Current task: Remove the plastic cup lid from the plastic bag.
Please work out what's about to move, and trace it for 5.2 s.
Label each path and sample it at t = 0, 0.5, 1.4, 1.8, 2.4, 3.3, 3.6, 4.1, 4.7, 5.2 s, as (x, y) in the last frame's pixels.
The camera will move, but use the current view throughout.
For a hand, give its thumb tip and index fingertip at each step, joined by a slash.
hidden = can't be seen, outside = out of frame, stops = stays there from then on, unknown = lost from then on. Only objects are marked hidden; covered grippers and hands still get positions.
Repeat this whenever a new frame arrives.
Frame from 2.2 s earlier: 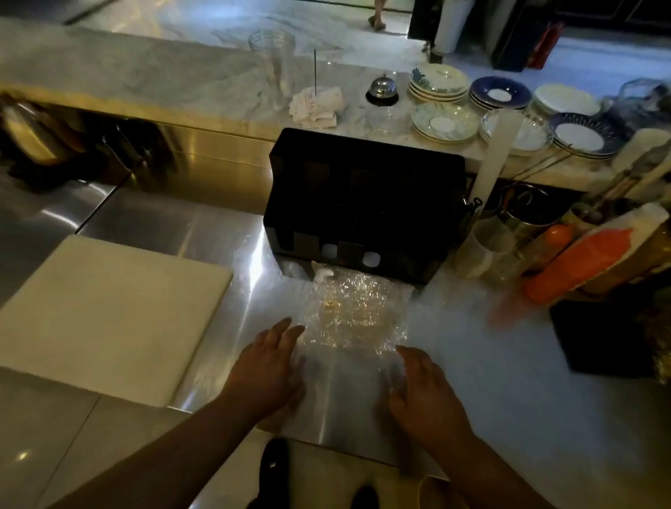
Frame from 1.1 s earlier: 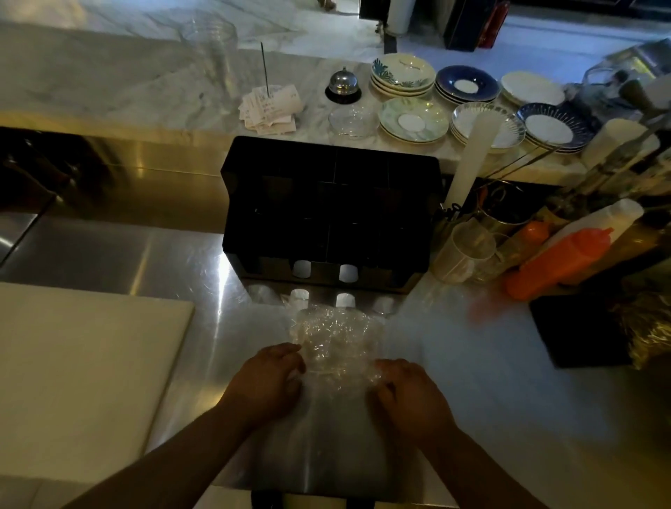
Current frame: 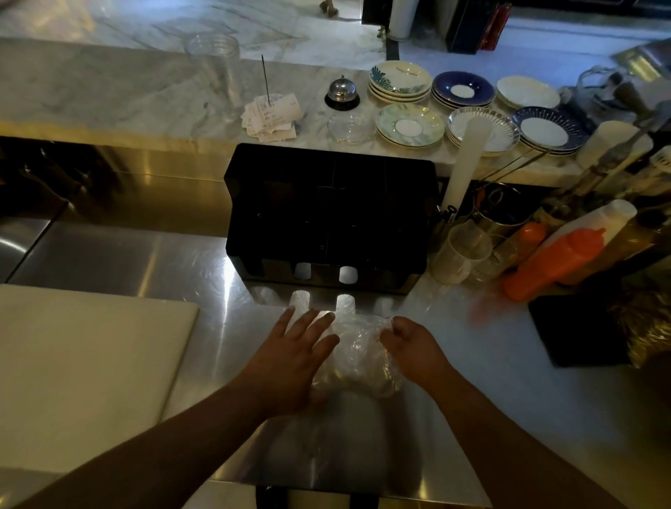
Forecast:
clear plastic bag: (354, 355) (363, 355) (347, 338) (350, 350) (353, 348) (342, 349) (344, 349) (346, 348) (350, 355) (358, 348)
left hand: (330, 394)/(330, 338) (330, 390)/(332, 347) (337, 301)/(338, 309) (338, 286)/(356, 321) (340, 282)/(360, 313) (319, 284)/(341, 303) (324, 280)/(343, 297) (340, 310)/(345, 302) (374, 314)/(355, 268) (333, 317)/(334, 317)
right hand: (382, 332)/(381, 339) (382, 330)/(382, 339) (435, 306)/(428, 322) (352, 304)/(360, 303) (361, 298)/(351, 304) (347, 292)/(343, 296) (348, 289)/(336, 300) (338, 299)/(333, 300) (364, 283)/(345, 281) (413, 279)/(419, 314)

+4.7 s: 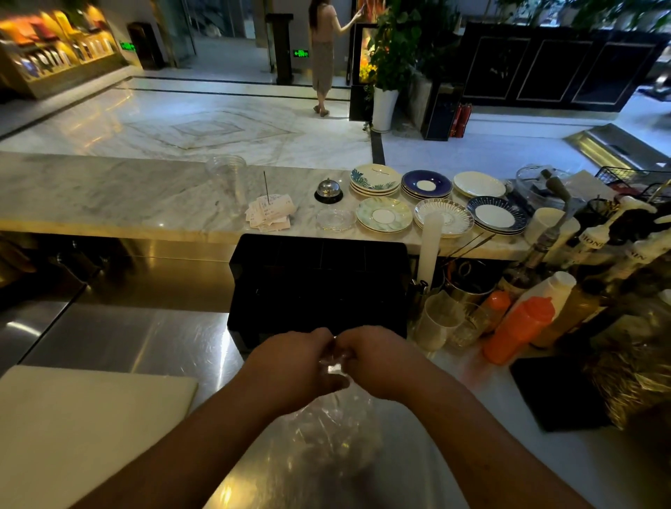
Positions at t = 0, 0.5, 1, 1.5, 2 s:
clear plastic bag: (333, 420) (339, 412) (343, 413) (350, 415) (339, 399)
left hand: (353, 381)/(337, 340) (319, 385)/(321, 386) (337, 368)/(325, 370) (343, 367)/(341, 376) (324, 370)/(313, 379)
right hand: (345, 354)/(329, 352) (382, 349)/(390, 380) (374, 383)/(402, 405) (352, 357)/(361, 338) (338, 411)/(352, 365)

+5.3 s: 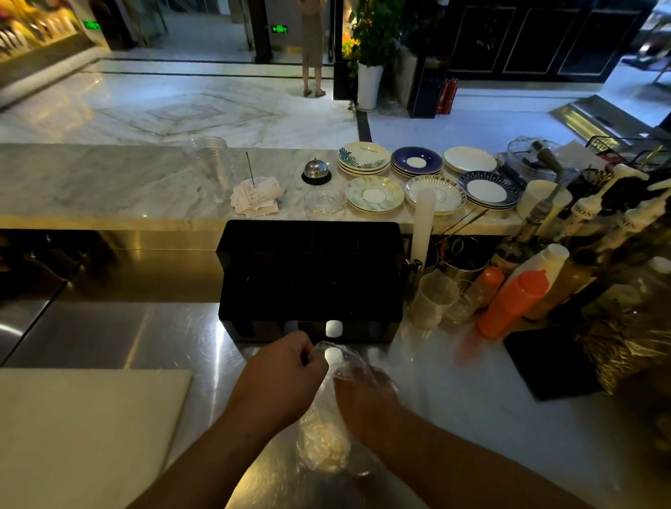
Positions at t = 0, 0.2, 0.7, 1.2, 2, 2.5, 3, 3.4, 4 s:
clear plastic bag: (335, 411) (338, 416) (340, 415) (335, 412) (333, 413) (329, 414) (346, 408) (354, 413) (351, 408)
stack of clear plastic cup lids: hidden hidden hidden hidden (351, 399) (342, 395) (495, 389) (442, 416) (444, 413)
left hand: (321, 353)/(309, 369) (322, 353)/(309, 370) (323, 359)/(317, 372) (322, 355)/(315, 370) (310, 354)/(302, 370) (308, 352)/(302, 363) (309, 352)/(302, 366) (315, 352)/(309, 368) (306, 351)/(301, 368)
right hand: (345, 400)/(344, 379) (341, 408)/(349, 396) (331, 430)/(335, 395) (332, 436)/(339, 419) (328, 448)/(326, 402) (346, 405)/(345, 362) (497, 386)/(492, 379) (442, 410)/(448, 408) (442, 411)/(462, 400)

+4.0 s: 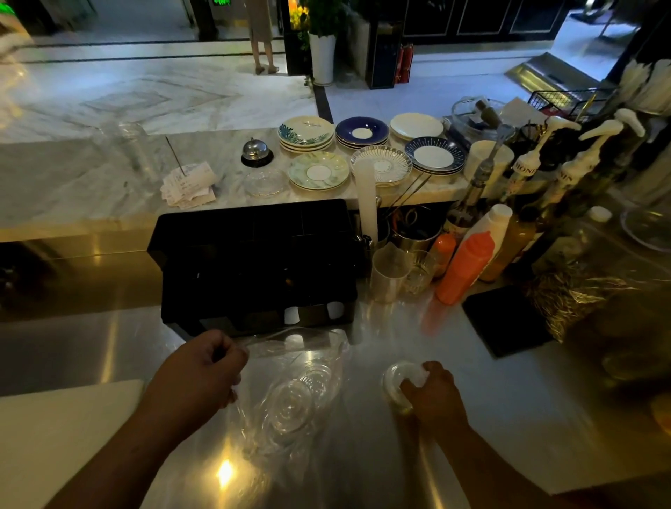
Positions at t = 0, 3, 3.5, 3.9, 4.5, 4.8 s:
clear plastic bag: (294, 399) (281, 424) (239, 416) (239, 396) (267, 429) (287, 436)
stack of clear plastic cup lids: (288, 405) (270, 425) (242, 403) (336, 301) (344, 351) (337, 374)
left hand: (241, 347)/(236, 366) (238, 420)/(245, 424) (202, 422)/(209, 421) (179, 412)/(190, 414) (183, 399)/(178, 393) (273, 453)/(263, 408)
right hand: (402, 383)/(422, 369) (263, 410)/(258, 413) (228, 386)/(224, 374) (330, 293)/(324, 296) (340, 345)/(344, 349) (335, 363)/(340, 370)

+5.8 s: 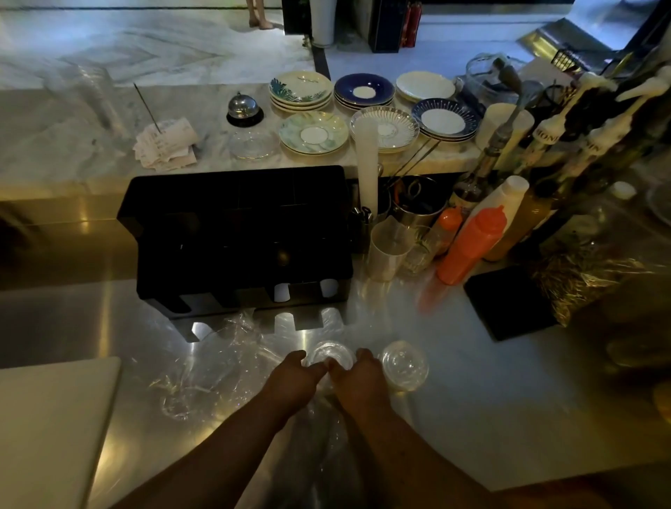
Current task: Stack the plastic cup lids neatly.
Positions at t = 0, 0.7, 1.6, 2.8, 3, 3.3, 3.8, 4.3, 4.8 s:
stack of clear plastic cup lids: (404, 365) (404, 365) (404, 364) (404, 368) (401, 371) (401, 372) (403, 366) (374, 336) (337, 349)
left hand: (330, 355)/(305, 346) (383, 337)/(370, 323) (401, 358)/(385, 353) (396, 359)/(390, 368) (393, 363)/(387, 374) (393, 363)/(387, 374) (390, 355)/(383, 360) (357, 337)/(344, 320) (324, 350)/(319, 333)
right hand: (330, 356)/(355, 351) (423, 355)/(434, 347) (416, 362)/(411, 357) (414, 363)/(412, 364) (409, 367)/(408, 367) (405, 369)/(407, 366) (415, 363)/(414, 355) (385, 331)/(390, 317) (349, 344)/(358, 332)

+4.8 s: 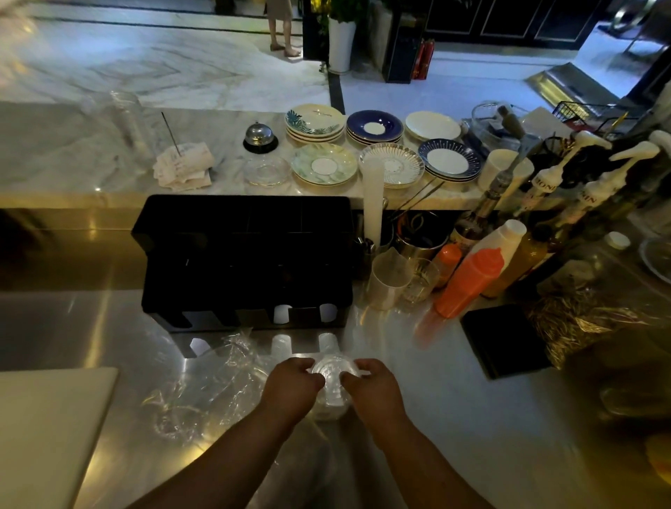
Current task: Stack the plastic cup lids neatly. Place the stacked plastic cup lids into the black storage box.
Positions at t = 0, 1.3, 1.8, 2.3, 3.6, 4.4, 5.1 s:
stack of clear plastic cup lids: (332, 378) (329, 382) (330, 381) (342, 358) (192, 311) (121, 321) (134, 328)
stack of clear plastic cup lids: (330, 403) (329, 398) (330, 398) (342, 378) (179, 332) (91, 342) (116, 347)
left hand: (319, 377)/(315, 359) (332, 376)/(336, 375) (334, 373)/(337, 377) (349, 348)/(331, 343) (219, 355)/(170, 284) (97, 318)/(125, 307) (115, 329)/(137, 335)
right hand: (344, 373)/(354, 361) (337, 377)/(339, 375) (335, 377)/(345, 373) (351, 348)/(348, 359) (196, 314)/(195, 316) (118, 320)/(138, 310) (141, 324)/(143, 328)

